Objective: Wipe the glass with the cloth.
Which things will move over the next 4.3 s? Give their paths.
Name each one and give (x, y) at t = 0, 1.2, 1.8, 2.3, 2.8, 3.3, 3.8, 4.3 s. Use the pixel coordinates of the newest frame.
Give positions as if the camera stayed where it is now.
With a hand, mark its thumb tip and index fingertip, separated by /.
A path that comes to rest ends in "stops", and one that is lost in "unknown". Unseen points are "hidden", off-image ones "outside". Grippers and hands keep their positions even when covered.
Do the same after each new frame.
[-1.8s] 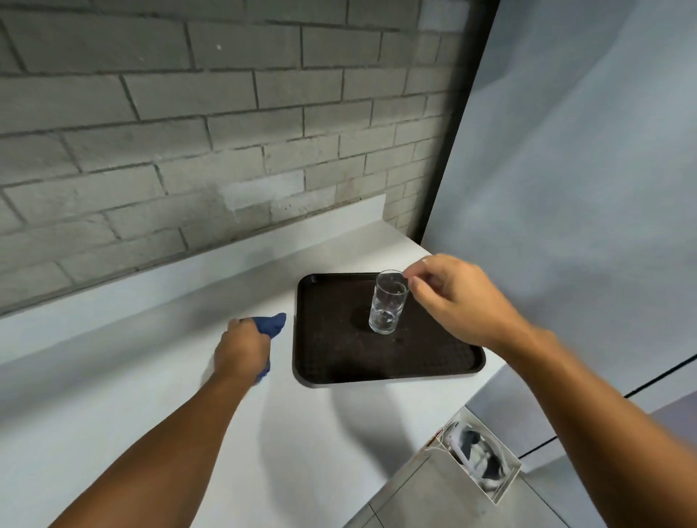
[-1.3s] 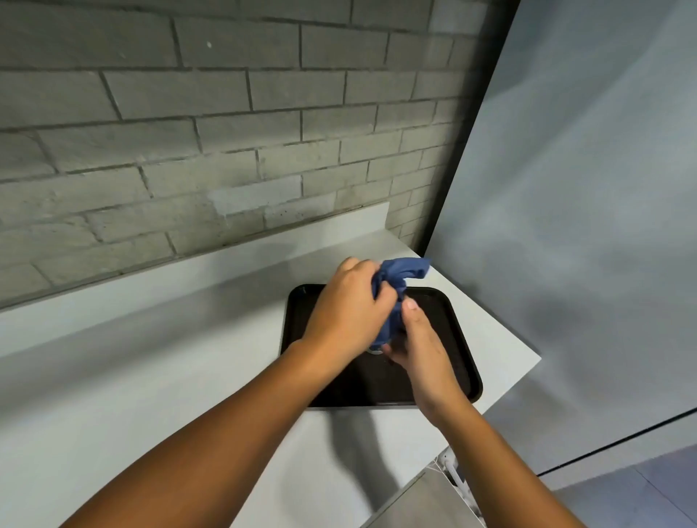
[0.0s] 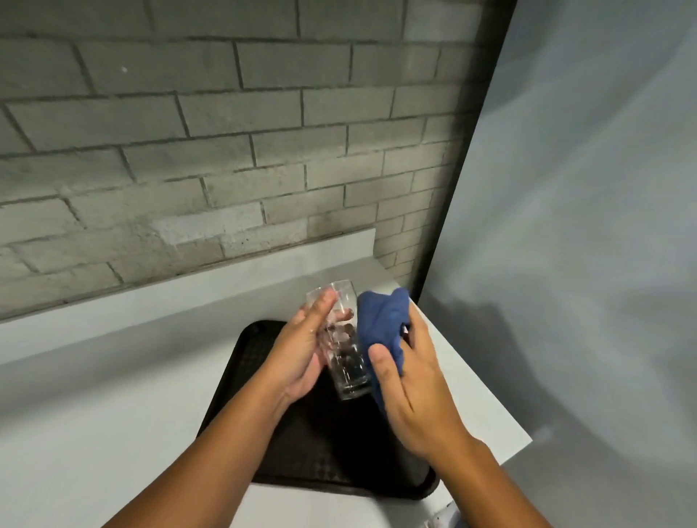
blue cloth: (383, 329) (384, 315) (390, 316) (402, 322) (416, 334) (403, 317) (380, 294) (396, 311)
clear drinking glass: (341, 341) (362, 332) (370, 337) (381, 340) (394, 339) (390, 331) (378, 340) (379, 327)
left hand: (336, 293)/(346, 297) (371, 275)/(387, 294) (366, 266)/(389, 298) (380, 275)/(399, 300) (383, 272)/(411, 305) (399, 268)/(413, 302) (384, 274)/(410, 300) (373, 273)/(398, 306)
right hand: (378, 341)/(370, 311) (387, 306)/(368, 297) (394, 306)/(386, 279) (401, 304)/(402, 270) (418, 311)/(403, 289) (416, 308)/(408, 281) (395, 311)/(388, 280) (395, 315)/(389, 288)

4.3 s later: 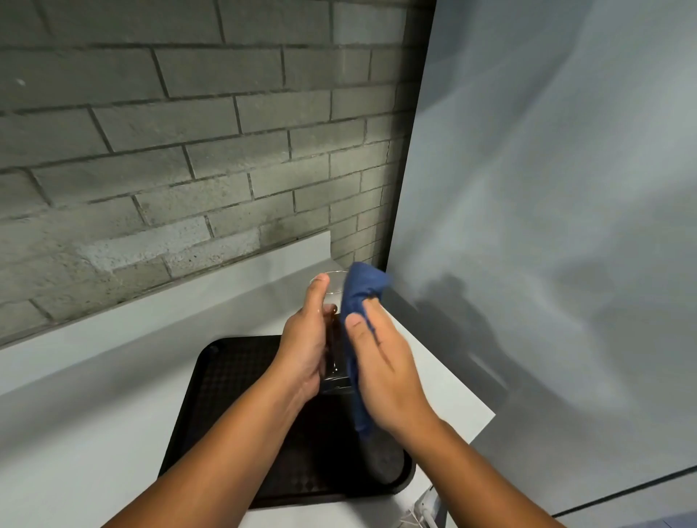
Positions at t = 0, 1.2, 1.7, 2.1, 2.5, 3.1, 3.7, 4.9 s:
blue cloth: (353, 314) (373, 343) (365, 325) (375, 348) (360, 345) (366, 353) (366, 340) (356, 296)
left hand: (327, 277)/(356, 307) (345, 288)/(363, 315) (356, 295)/(364, 328) (371, 313)/(360, 327) (358, 309)/(357, 318) (362, 308)/(358, 314) (373, 322)/(363, 322) (364, 291)/(367, 310)
right hand: (352, 317)/(344, 291) (374, 305)/(355, 292) (368, 305)/(368, 279) (377, 305)/(357, 297) (370, 306)/(355, 290) (374, 315)/(360, 300) (377, 310)/(362, 294) (364, 304)/(357, 274)

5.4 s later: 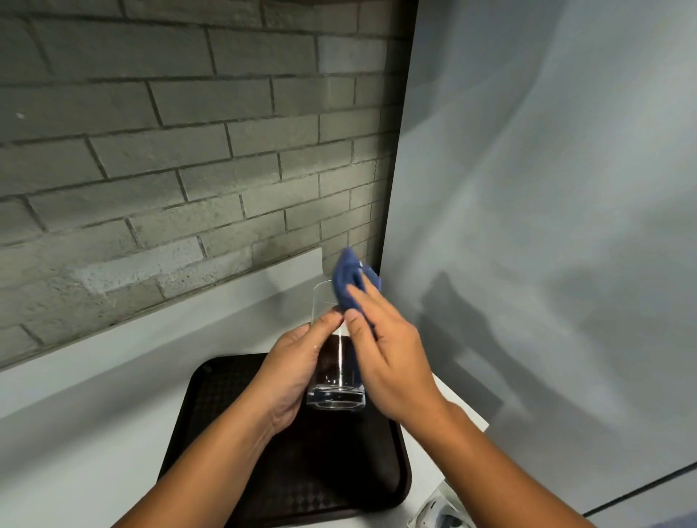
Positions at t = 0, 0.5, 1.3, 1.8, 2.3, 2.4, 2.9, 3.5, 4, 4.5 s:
blue cloth: (351, 294) (355, 359) (355, 302) (375, 335) (375, 333) (363, 313) (367, 345) (361, 340) (360, 366) (335, 313)
clear drinking glass: (335, 347) (334, 332) (339, 334) (346, 322) (350, 335) (344, 339) (346, 340) (344, 339) (331, 336) (331, 357)
left hand: (351, 311)/(359, 328) (334, 299)/(344, 317) (355, 308)/(343, 311) (347, 293)/(355, 306) (344, 302)/(363, 319) (348, 304)/(364, 321) (347, 304)/(354, 324) (353, 305)/(351, 327) (331, 298)/(344, 321) (325, 303)/(354, 313)
right hand: (355, 306)/(346, 278) (367, 321)/(346, 308) (366, 298)/(362, 270) (378, 304)/(367, 283) (383, 304)/(373, 281) (374, 309)/(366, 282) (377, 310)/(370, 285) (374, 305)/(362, 288) (371, 315)/(355, 301) (362, 332)/(345, 309)

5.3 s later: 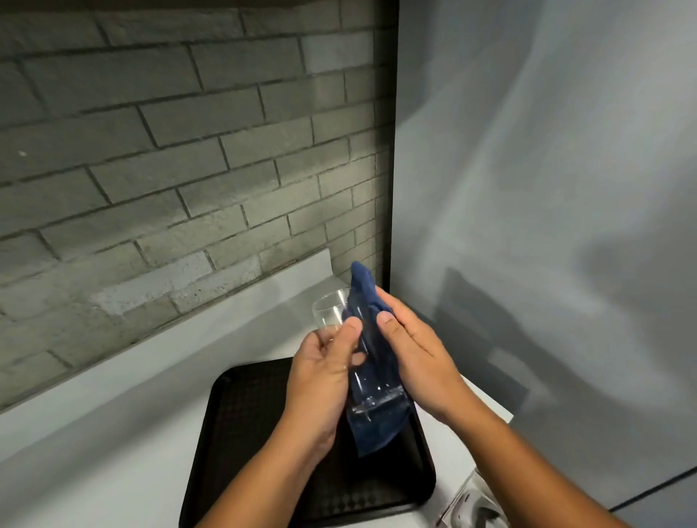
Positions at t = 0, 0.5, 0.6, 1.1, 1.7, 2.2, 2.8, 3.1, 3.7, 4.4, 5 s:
blue cloth: (375, 357) (370, 358) (374, 350) (380, 336) (370, 349) (369, 351) (363, 351) (314, 291) (347, 322) (346, 342) (364, 345)
clear drinking glass: (357, 352) (352, 361) (353, 359) (356, 338) (351, 338) (333, 347) (332, 346) (337, 364) (329, 348) (329, 350) (335, 353)
left hand: (354, 322)/(354, 332) (367, 322)/(343, 322) (370, 317)/(345, 317) (370, 296)/(351, 306) (359, 294)/(342, 300) (355, 305)/(332, 302) (333, 293)/(349, 314) (324, 300)/(353, 304) (311, 292)/(344, 310) (318, 301)/(326, 322) (332, 303)/(338, 325)
right hand: (379, 319)/(365, 290) (381, 318)/(364, 292) (383, 316)/(368, 291) (390, 309)/(384, 281) (384, 304)/(371, 281) (378, 319)/(367, 292) (371, 307)/(360, 280) (352, 316)/(337, 280) (356, 326)/(341, 297) (351, 328)/(337, 301) (368, 316)/(357, 293)

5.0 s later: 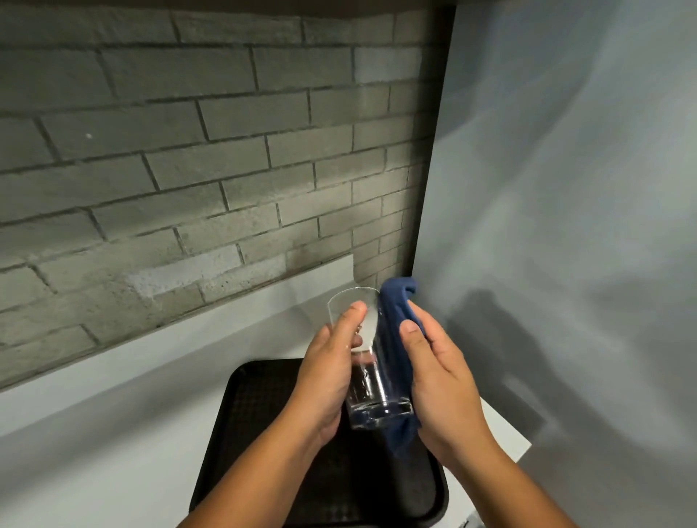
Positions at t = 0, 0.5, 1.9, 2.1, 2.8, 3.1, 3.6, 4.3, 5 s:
blue cloth: (397, 354) (389, 353) (385, 402) (387, 376) (390, 357) (360, 313) (331, 343) (392, 347) (335, 382)
clear drinking glass: (367, 358) (361, 367) (361, 352) (355, 342) (364, 370) (345, 358) (345, 374) (370, 357) (316, 360)
left hand: (369, 308)/(369, 331) (355, 314)/(366, 333) (368, 298)/(372, 326) (354, 291)/(365, 314) (378, 313)/(380, 342) (315, 309)/(364, 330) (324, 310)/(359, 325) (381, 321)/(368, 325) (331, 321)/(333, 333)
right hand: (404, 325)/(393, 301) (395, 336)/(385, 315) (395, 343)/(378, 325) (400, 337)/(383, 318) (396, 325)/(383, 303) (368, 358)/(354, 320) (368, 365)/(345, 340) (397, 316)/(385, 293) (356, 336)/(342, 313)

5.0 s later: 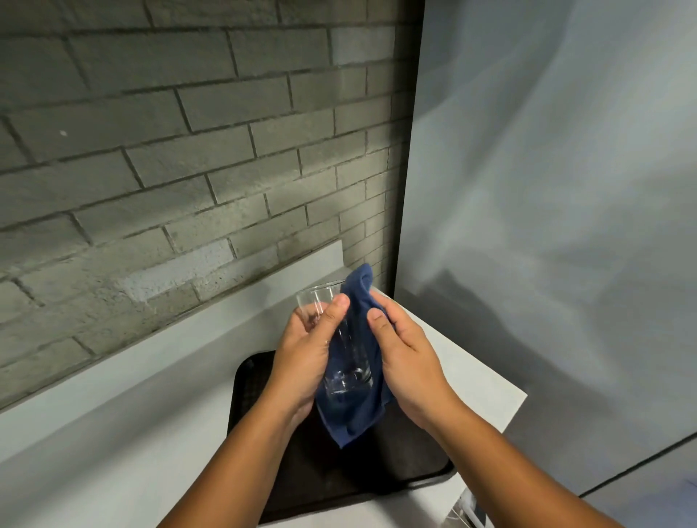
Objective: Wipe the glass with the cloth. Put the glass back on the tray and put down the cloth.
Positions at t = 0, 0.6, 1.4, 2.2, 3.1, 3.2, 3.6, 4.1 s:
blue cloth: (357, 357) (384, 374) (378, 359) (345, 335) (232, 405) (188, 428) (177, 481) (176, 470)
clear drinking glass: (335, 340) (310, 379) (320, 372) hidden (306, 386) stops
left hand: (348, 299)/(347, 312) (328, 368)/(305, 354) (344, 378)/(307, 353) (310, 298)/(367, 316) (230, 391)/(230, 378) (196, 407)/(195, 393) (179, 453)/(176, 442) (200, 454)/(183, 425)
right hand: (371, 312)/(356, 292) (402, 319)/(385, 317) (388, 321)/(382, 305) (359, 298)/(342, 278) (309, 361)/(303, 359) (313, 365)/(305, 365) (323, 362)/(310, 364) (330, 360)/(317, 361)

